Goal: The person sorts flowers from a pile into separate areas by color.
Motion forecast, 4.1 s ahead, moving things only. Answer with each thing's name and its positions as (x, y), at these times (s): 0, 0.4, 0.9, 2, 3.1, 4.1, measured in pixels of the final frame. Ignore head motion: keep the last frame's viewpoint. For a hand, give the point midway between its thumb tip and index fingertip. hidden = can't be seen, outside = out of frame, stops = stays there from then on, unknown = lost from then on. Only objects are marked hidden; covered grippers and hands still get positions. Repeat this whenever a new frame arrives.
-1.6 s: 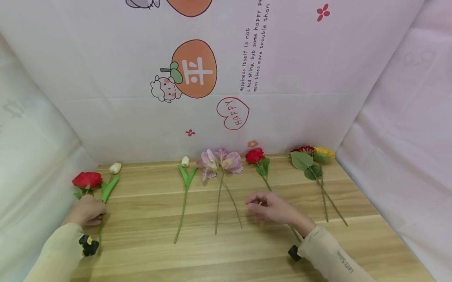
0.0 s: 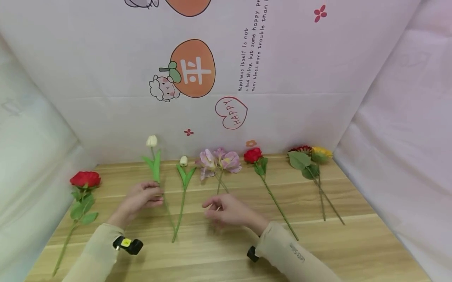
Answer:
white tulip: (159, 182) (171, 181) (173, 184) (177, 190) (175, 193) (174, 193)
left hand: (166, 188) (177, 186) (179, 188) (180, 193) (178, 199) (173, 201)
right hand: (208, 212) (191, 215) (185, 212) (185, 221) (184, 212) (185, 208)

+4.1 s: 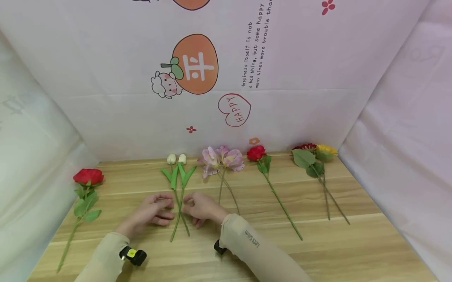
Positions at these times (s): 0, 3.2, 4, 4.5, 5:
large red rose: (81, 215) (81, 215) (102, 199) (113, 191) (146, 176)
right hand: (187, 206) (245, 208) (242, 206) (243, 208) (243, 211)

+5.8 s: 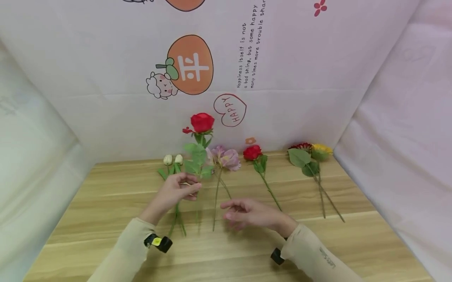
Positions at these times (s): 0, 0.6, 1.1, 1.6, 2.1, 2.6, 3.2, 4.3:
large red rose: (200, 172) (222, 172) (221, 172) (228, 170) (251, 168) (269, 172) (274, 178) (275, 182)
left hand: (204, 184) (227, 182) (228, 180) (230, 182) (221, 192) (207, 202) (193, 214) (175, 225)
right hand: (229, 211) (225, 209) (225, 208) (231, 203) (252, 196) (272, 195) (278, 198) (284, 200)

